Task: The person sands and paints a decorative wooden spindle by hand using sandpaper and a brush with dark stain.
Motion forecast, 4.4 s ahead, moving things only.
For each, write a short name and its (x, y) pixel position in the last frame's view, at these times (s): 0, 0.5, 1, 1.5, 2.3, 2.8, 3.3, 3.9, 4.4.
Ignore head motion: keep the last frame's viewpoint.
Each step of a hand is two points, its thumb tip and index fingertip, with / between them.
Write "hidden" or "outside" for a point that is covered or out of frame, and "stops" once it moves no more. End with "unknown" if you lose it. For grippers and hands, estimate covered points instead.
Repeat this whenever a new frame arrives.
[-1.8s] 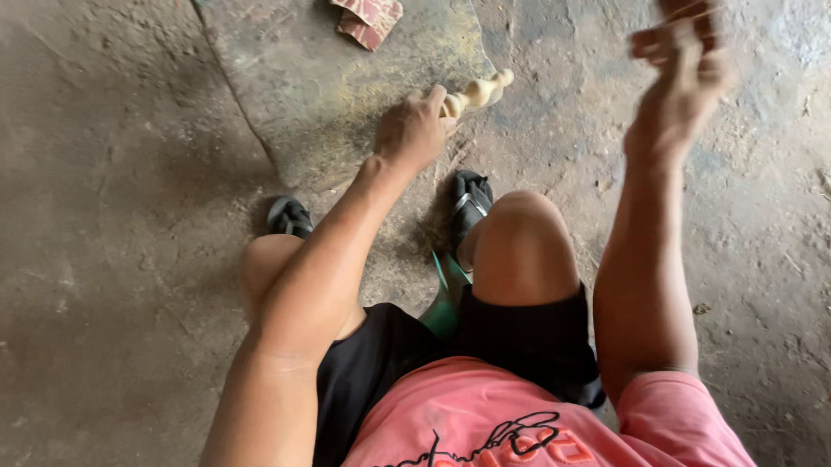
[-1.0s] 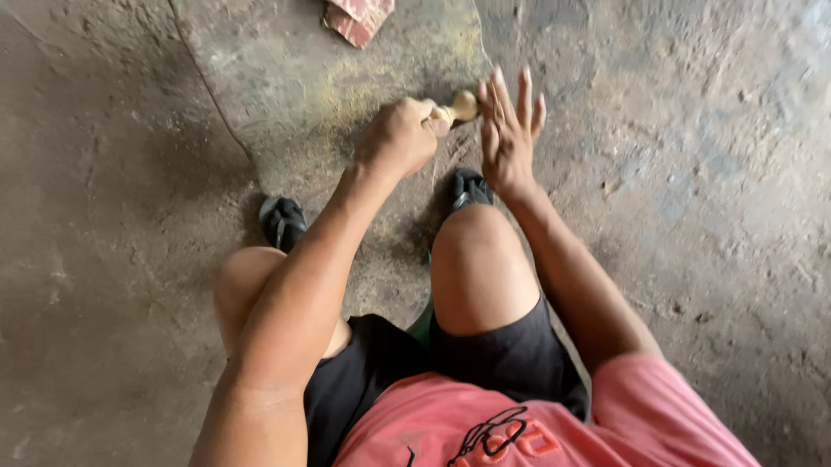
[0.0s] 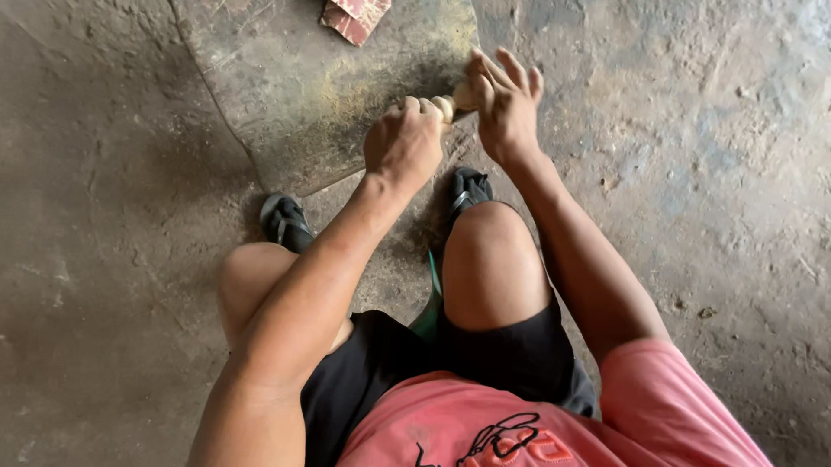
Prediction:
turned wooden spindle: (444, 108) (449, 91) (435, 80) (426, 92) (435, 92) (445, 88) (496, 43) (642, 75) (726, 82)
small reddish sandpaper piece: (499, 68) (494, 38) (485, 57) (448, 62) (458, 115) (460, 64) (646, 50) (827, 51) outside
left hand: (442, 115)/(429, 118) (430, 114)/(423, 99) (428, 108)/(412, 96) (425, 100)/(412, 111) (423, 101)/(415, 117) (419, 104)/(422, 115) (485, 77)/(473, 65) (627, 119)/(606, 100) (676, 130)/(676, 83)
right hand: (483, 83)/(477, 70) (506, 43)/(489, 47) (499, 75)/(492, 64) (459, 68)/(450, 72) (462, 121)/(455, 94) (470, 69)/(462, 54) (644, 80)/(616, 62) (824, 74)/(752, 53) outside

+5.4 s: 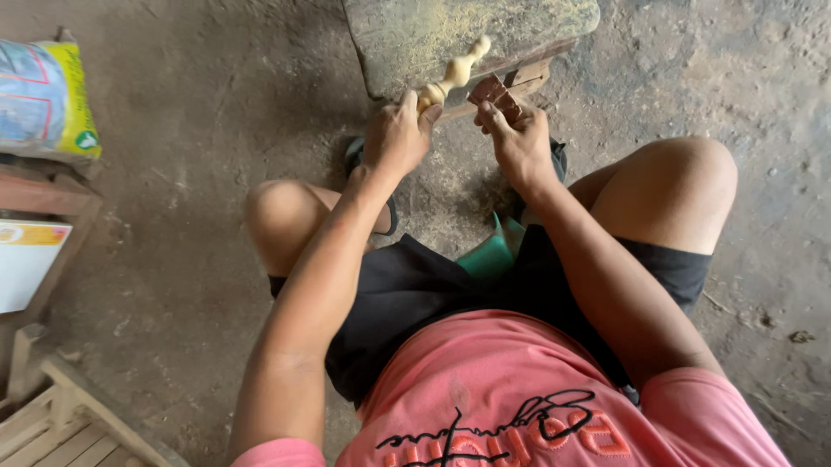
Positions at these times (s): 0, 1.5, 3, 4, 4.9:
turned wooden spindle: (438, 91) (444, 116) (441, 121) (441, 123) (433, 123)
small reddish sandpaper piece: (495, 97) (486, 114) hidden hidden hidden
left hand: (438, 107)/(422, 109) (438, 133)/(425, 130) (432, 135)/(434, 137) (426, 128)/(438, 128) (423, 129)/(422, 142)
right hand: (480, 107)/(477, 116) (476, 120)/(476, 122) (442, 109)/(449, 112) (454, 99)/(463, 113) (447, 104)/(454, 118)

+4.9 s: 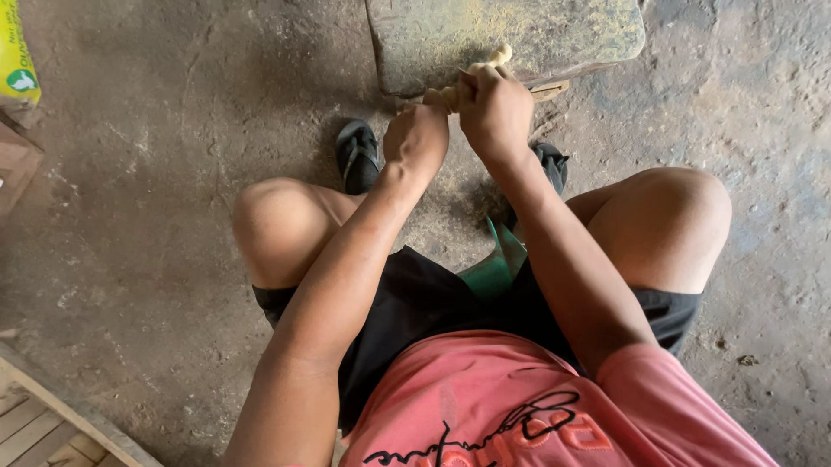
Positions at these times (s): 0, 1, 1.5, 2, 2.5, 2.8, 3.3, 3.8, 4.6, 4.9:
turned wooden spindle: (449, 97) (437, 90) (421, 93) (407, 95) (425, 96) (438, 89) (452, 87) (441, 92) (446, 88) (438, 85)
small reddish sandpaper piece: hidden hidden hidden hidden hidden hidden hidden (539, 46) (528, 54) (548, 20)
left hand: (439, 103)/(434, 116) (422, 97)/(424, 109) (405, 100)/(406, 104) (402, 107)/(400, 113) (402, 117)/(401, 120) (419, 108)/(415, 109) (423, 104)/(426, 103) (433, 116)/(420, 100) (438, 121)/(426, 98) (439, 114)/(425, 96)
right hand: (469, 79)/(474, 95) (449, 70)/(460, 88) (427, 67)/(435, 81) (425, 66)/(434, 86) (451, 79)/(457, 99) (463, 83)/(473, 86) (485, 58)/(494, 74) (542, 43)/(557, 59) (544, 46)/(530, 27) (552, 29)/(544, 63)

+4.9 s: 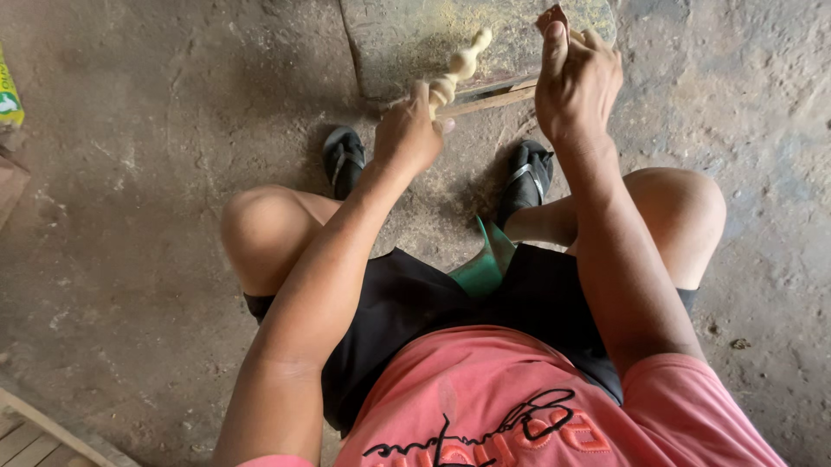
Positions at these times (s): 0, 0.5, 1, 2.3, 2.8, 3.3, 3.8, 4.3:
turned wooden spindle: (443, 88) (435, 104) (421, 106) (421, 91) (511, 60) (525, 43) (469, 48) (463, 126)
small reddish sandpaper piece: (552, 22) (446, 88) (419, 65) (457, 141) (701, 61) (734, 35) (686, 105) hidden
left hand: (444, 117)/(430, 100) (418, 121)/(416, 125) (418, 118)/(407, 132) (418, 102)/(405, 106) (514, 108)/(515, 100) (526, 83)/(533, 85) (501, 67)/(493, 68) (503, 148)/(473, 147)
right hand: (555, 31)/(549, 66) (470, 81)/(467, 83) (478, 37)/(463, 64) (455, 112)/(447, 110) (636, 66)/(613, 57) (648, 45)/(632, 37) (650, 93)/(651, 83) (575, 124)/(555, 76)

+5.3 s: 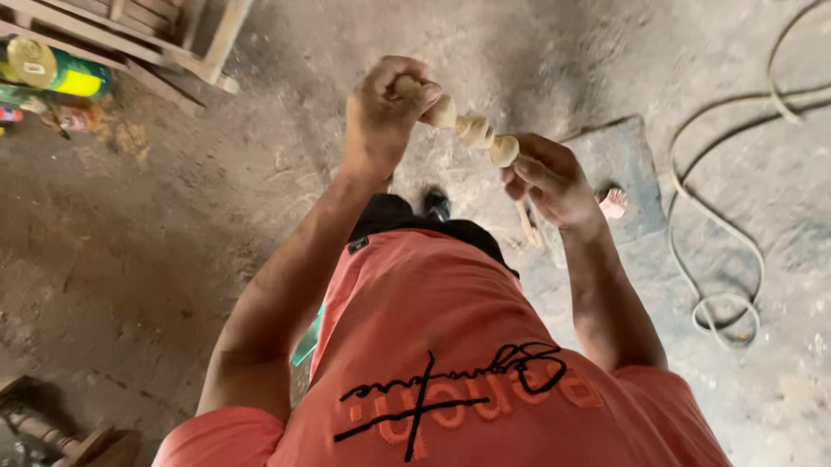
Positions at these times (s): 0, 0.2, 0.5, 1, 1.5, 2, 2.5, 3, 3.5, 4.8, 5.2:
turned wooden spindle: (473, 130) (527, 118) (570, 90) (481, 81) (222, 137) (16, 178) outside outside (34, 36) (175, 108) (185, 104)
brown varnish can with lid: (75, 119) (75, 119) (75, 119) (75, 119) (75, 119) (75, 119) (75, 119) (75, 119) (75, 119) (125, 96) (134, 108)
paintbrush with orange, black-tipped handle: hidden hidden hidden hidden hidden hidden outside outside outside (132, 104) (135, 112)
left hand: (435, 88)/(431, 75) (466, 100)/(459, 85) (492, 104)/(490, 82) (402, 122)/(395, 107) (204, 215)/(175, 206) outside outside outside outside (134, 119)/(138, 86) (132, 115)/(135, 90)
right hand: (522, 155)/(497, 144) (580, 137)/(579, 116) (628, 97)/(641, 73) (546, 68)/(547, 44) (266, 82)/(251, 59) (57, 115)/(29, 78) outside outside (64, 70)/(84, 74) (185, 123)/(188, 130) (190, 120)/(195, 124)

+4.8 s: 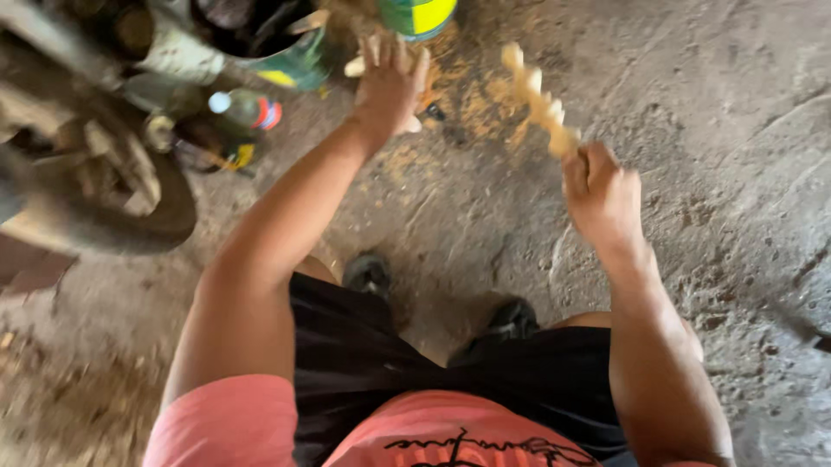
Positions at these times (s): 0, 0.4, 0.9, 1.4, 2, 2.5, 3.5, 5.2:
turned wooden spindle: (545, 110) (595, 99) (634, 105) (615, 104) (389, 155) (424, 141) (655, 97) hidden
brown varnish can with lid: (396, 78) (403, 97) (507, 60) (520, 38) (496, 43) stops
paintbrush with orange, black-tipped handle: (428, 108) (425, 121) (540, 76) (548, 54) (546, 45) stops
black and yellow stain can: (214, 145) (214, 145) (214, 145) (214, 145) (214, 145) (190, 173) (506, 117) (481, 119)
small dark-stained paintbrush: (208, 154) (208, 154) (208, 154) (208, 154) (208, 154) (207, 193) (517, 112) hidden
left hand: (413, 128)/(423, 48) (410, 121)/(416, 61) (496, 92)/outside (509, 77)/outside (234, 184)/(172, 209) (211, 167)/(124, 195) (494, 156)/(525, 59) unknown
right hand: (576, 154)/(579, 172) (609, 153)/(614, 162) (638, 160)/(640, 169) (619, 151)/(615, 164) (423, 184)/(440, 181) (454, 171)/(468, 172) (656, 146)/(642, 162) (474, 149)/(505, 77)

